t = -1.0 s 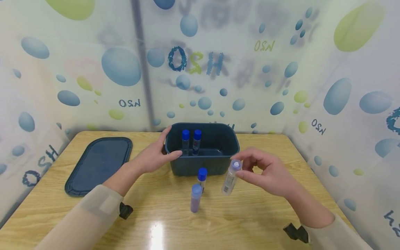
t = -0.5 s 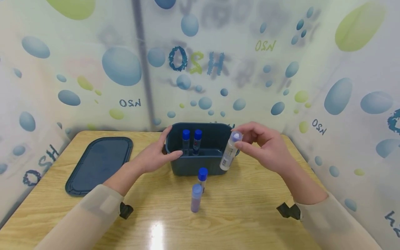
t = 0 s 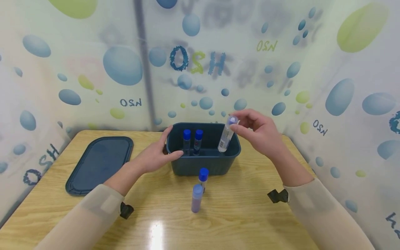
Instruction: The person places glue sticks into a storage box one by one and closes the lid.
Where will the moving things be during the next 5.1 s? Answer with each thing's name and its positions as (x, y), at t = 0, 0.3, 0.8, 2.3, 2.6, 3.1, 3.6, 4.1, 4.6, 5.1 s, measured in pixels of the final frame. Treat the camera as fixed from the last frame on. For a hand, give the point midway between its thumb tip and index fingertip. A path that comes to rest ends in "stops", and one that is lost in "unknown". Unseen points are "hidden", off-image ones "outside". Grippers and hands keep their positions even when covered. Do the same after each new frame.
white glue stick with clear cap: (227, 135) (224, 130) (220, 130) (211, 136) (210, 139) (209, 141) stops
right hand: (228, 123) (225, 118) (219, 117) (207, 126) (206, 129) (206, 132) stops

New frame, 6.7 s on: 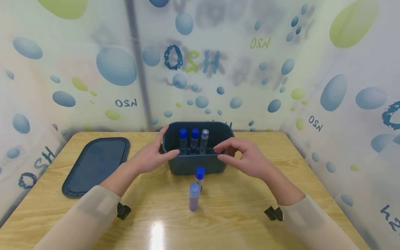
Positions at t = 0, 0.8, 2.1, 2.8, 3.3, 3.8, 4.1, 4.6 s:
white glue stick with dark blue cap: (199, 179) (199, 179) (203, 180) (218, 175) (227, 161) (230, 134) (228, 126) (221, 127)
right hand: (214, 155) (206, 171) (200, 174) (217, 166) (228, 150) (232, 122) (229, 114) (220, 115)

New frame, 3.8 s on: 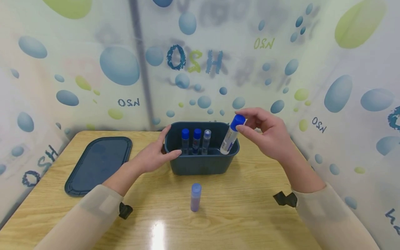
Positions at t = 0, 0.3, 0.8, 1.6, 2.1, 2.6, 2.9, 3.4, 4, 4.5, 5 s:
white glue stick with dark blue cap: (233, 135) (230, 126) (223, 128) (219, 134) (217, 137) (217, 140) stops
right hand: (235, 122) (232, 114) (223, 115) (216, 123) (214, 126) (214, 130) stops

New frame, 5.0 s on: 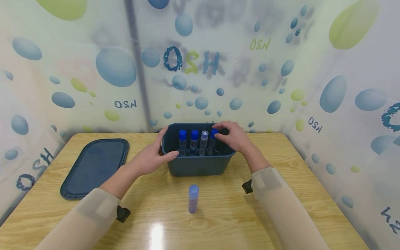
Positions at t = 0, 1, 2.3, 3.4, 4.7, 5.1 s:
right hand: (211, 131) (213, 130) (214, 154) (198, 186) (189, 192) (193, 190)

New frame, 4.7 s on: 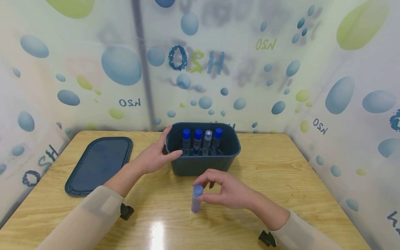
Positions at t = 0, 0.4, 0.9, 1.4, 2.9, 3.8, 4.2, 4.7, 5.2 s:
purple glue stick with light blue cap: (197, 199) (200, 198) (205, 195) (208, 192) (210, 144) (200, 131) (195, 140) (191, 143) (189, 146)
right hand: (193, 192) (197, 190) (203, 185) (205, 183) (207, 129) (198, 119) (191, 128) (186, 133) (183, 140)

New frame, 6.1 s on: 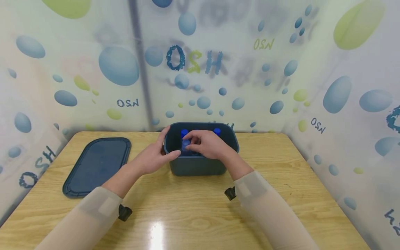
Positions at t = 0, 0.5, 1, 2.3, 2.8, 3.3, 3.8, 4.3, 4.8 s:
right hand: (182, 144) (181, 143) (181, 143) (181, 141) (183, 135) (202, 135) (230, 138) stops

